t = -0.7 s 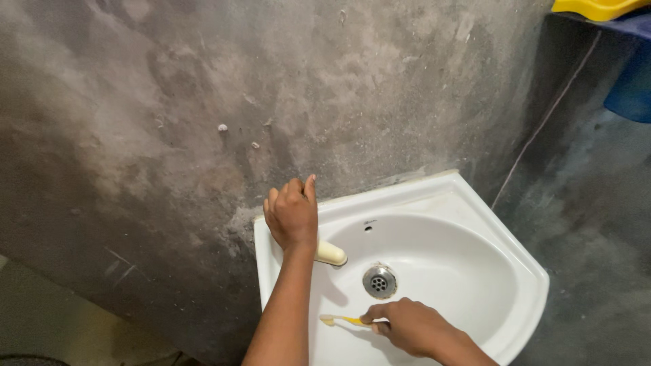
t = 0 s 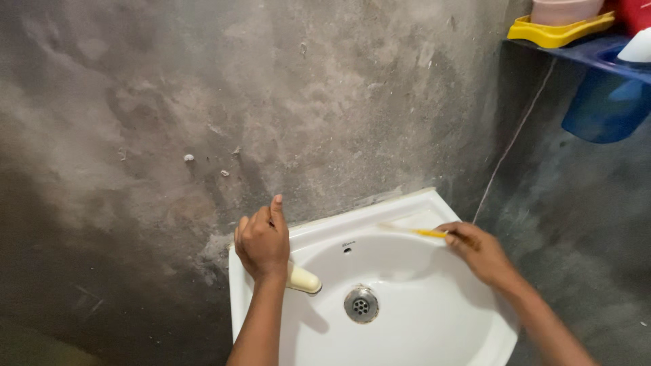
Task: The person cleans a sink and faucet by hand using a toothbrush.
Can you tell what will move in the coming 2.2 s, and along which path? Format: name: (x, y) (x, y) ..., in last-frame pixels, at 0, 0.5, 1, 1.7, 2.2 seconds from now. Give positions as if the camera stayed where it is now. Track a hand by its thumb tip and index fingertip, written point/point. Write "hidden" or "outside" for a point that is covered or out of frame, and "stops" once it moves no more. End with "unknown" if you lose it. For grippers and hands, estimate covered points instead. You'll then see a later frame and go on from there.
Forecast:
yellow toothbrush: (429, 234) (432, 203) (415, 204) (373, 259) (384, 296)
cream faucet knob: (260, 236) (271, 239) (283, 247) stops
left hand: (280, 200)/(277, 226) (278, 198)/(281, 228) (434, 222)/(413, 219) (377, 257)/(373, 253) (384, 300)/(379, 292)
right hand: (445, 240)/(436, 234) (449, 212)/(443, 206) (433, 216)/(431, 211) (441, 206)/(443, 194) (447, 205)/(449, 197)

